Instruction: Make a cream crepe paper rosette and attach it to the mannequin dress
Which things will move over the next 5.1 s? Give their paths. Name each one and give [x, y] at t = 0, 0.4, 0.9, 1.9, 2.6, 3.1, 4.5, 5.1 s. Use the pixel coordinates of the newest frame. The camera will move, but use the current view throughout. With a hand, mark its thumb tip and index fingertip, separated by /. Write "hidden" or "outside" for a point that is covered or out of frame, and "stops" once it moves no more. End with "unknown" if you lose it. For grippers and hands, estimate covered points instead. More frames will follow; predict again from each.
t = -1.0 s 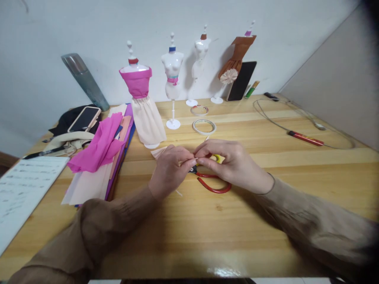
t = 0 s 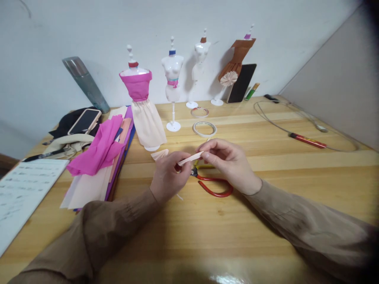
pleated cream crepe paper piece: [190, 159] [193, 161] [190, 164] [189, 169] [190, 172] [194, 173] [192, 170] [189, 163]
pleated cream crepe paper piece: [159, 155] [159, 155] [165, 151] [185, 158] [188, 160] [191, 161] [189, 166] hidden
left hand: [188, 162]/[192, 163] [187, 162]/[190, 162] [166, 154]/[163, 156] [181, 159]/[187, 159] unknown
right hand: [201, 153]/[201, 153] [196, 162]/[198, 167] [196, 162]/[195, 165] [194, 167]/[195, 171] [197, 162]/[199, 163] stops

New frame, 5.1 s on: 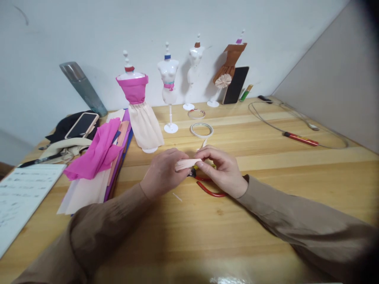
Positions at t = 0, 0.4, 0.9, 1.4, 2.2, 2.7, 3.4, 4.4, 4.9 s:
scissors with red and yellow handles: [201, 178] [201, 178] [201, 178] [201, 178] [201, 178] [201, 178] [201, 178] [207, 167] [228, 144]
pleated cream crepe paper piece: [187, 164] [187, 163] [188, 166] [190, 168] [191, 162] [193, 176] [187, 160] [175, 151] [176, 151]
left hand: [189, 168]/[189, 163] [188, 169]/[187, 167] [190, 169]/[190, 168] [184, 168]/[183, 173] [190, 166]/[188, 172] [198, 175]/[194, 178] [188, 159]/[185, 165] [179, 151]/[175, 153] [180, 150]/[176, 154]
right hand: [197, 161]/[196, 163] [197, 162]/[195, 164] [195, 167]/[194, 167] [194, 169]/[192, 170] [201, 159]/[195, 156] [193, 166]/[202, 171] [211, 179]/[204, 180] [214, 178]/[197, 167] [228, 178]/[215, 152]

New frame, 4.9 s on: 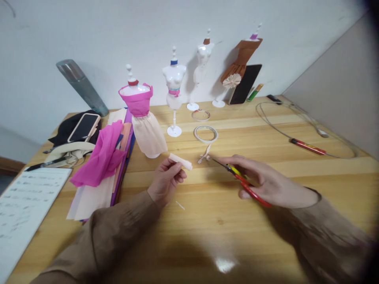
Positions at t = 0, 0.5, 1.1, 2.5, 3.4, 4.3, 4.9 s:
scissors with red and yellow handles: [239, 176] [217, 182] [213, 182] [212, 180] [208, 180] stops
pleated cream crepe paper piece: [181, 162] [184, 163] [184, 163] [185, 163] [184, 163] [187, 166] [190, 171]
left hand: [185, 163]/[181, 163] [188, 165]/[184, 164] [189, 166]/[185, 166] [191, 169]/[188, 168] [192, 168]/[189, 168] [193, 170]/[191, 170] [196, 172]/[194, 172]
right hand: [232, 193]/[220, 164] [209, 196]/[203, 170] [206, 192]/[200, 167] [206, 186]/[200, 165] [200, 186]/[197, 165] stops

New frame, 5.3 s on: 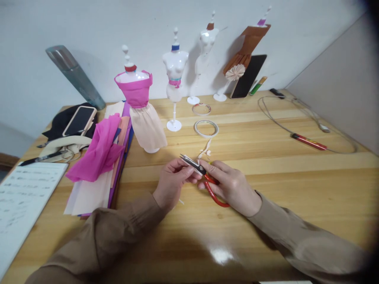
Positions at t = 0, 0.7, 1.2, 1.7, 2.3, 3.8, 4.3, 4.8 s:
scissors with red and yellow handles: [207, 175] [217, 172] [211, 182] [190, 182] hidden [196, 174] [201, 176] [201, 176]
pleated cream crepe paper piece: [191, 167] [178, 151] [182, 155] stops
left hand: [197, 167]/[194, 168] [179, 151]/[173, 159] [184, 156]/[181, 160] [183, 154]/[181, 158] [184, 154]/[182, 158] [181, 152]/[179, 155] [182, 153]/[182, 157] [183, 154]/[182, 158]
right hand: [200, 181]/[196, 161] [214, 175]/[209, 162] [216, 183]/[202, 169] [201, 186]/[189, 171] unknown

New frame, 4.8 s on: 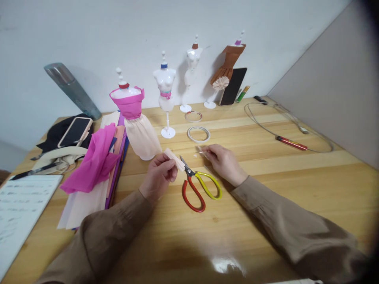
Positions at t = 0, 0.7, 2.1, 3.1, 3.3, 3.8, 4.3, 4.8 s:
pleated cream crepe paper piece: [175, 159] [176, 161] [174, 166] [178, 166] [178, 167] [179, 169] [181, 169] [206, 141]
cream crepe paper scraps: [203, 151] [199, 162] [198, 147] [203, 145] [203, 144] [223, 168] stops
left hand: [176, 160]/[176, 164] [177, 161]/[176, 164] [175, 166]/[176, 167] [179, 168]/[179, 169] [180, 168]/[181, 170] [180, 171]/[179, 171] [183, 171]/[181, 172] [209, 144]/[201, 147]
right hand: [205, 153]/[203, 156] [205, 166]/[199, 163] [198, 148]/[203, 155] [207, 149]/[203, 150] [207, 149]/[203, 144] [206, 161]/[207, 162] [213, 160]/[214, 164] [211, 153]/[219, 160]

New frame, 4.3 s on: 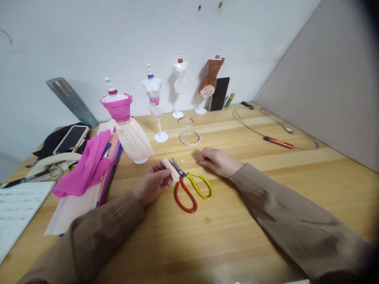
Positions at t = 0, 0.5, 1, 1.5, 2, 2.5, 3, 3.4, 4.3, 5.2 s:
pleated cream crepe paper piece: [171, 170] [191, 141] [193, 138] [199, 138] [201, 133] [200, 137] [199, 139] [200, 139] [199, 139] [194, 138]
left hand: [172, 170]/[172, 172] [194, 143]/[187, 146] [192, 143]/[190, 147] [187, 143]/[191, 144] [194, 139]/[197, 134] [190, 138]/[190, 145] [200, 144]/[208, 128] [191, 141]/[198, 141] [187, 142]/[190, 150] [187, 139]/[185, 147]
right hand: [203, 162]/[205, 165] [200, 154]/[209, 161] [208, 141]/[198, 112] [204, 138]/[204, 142] [212, 134]/[216, 134] [206, 137]/[205, 133] [209, 138]/[210, 143] [207, 139]/[208, 144] [203, 139]/[202, 143] [196, 139]/[198, 144]

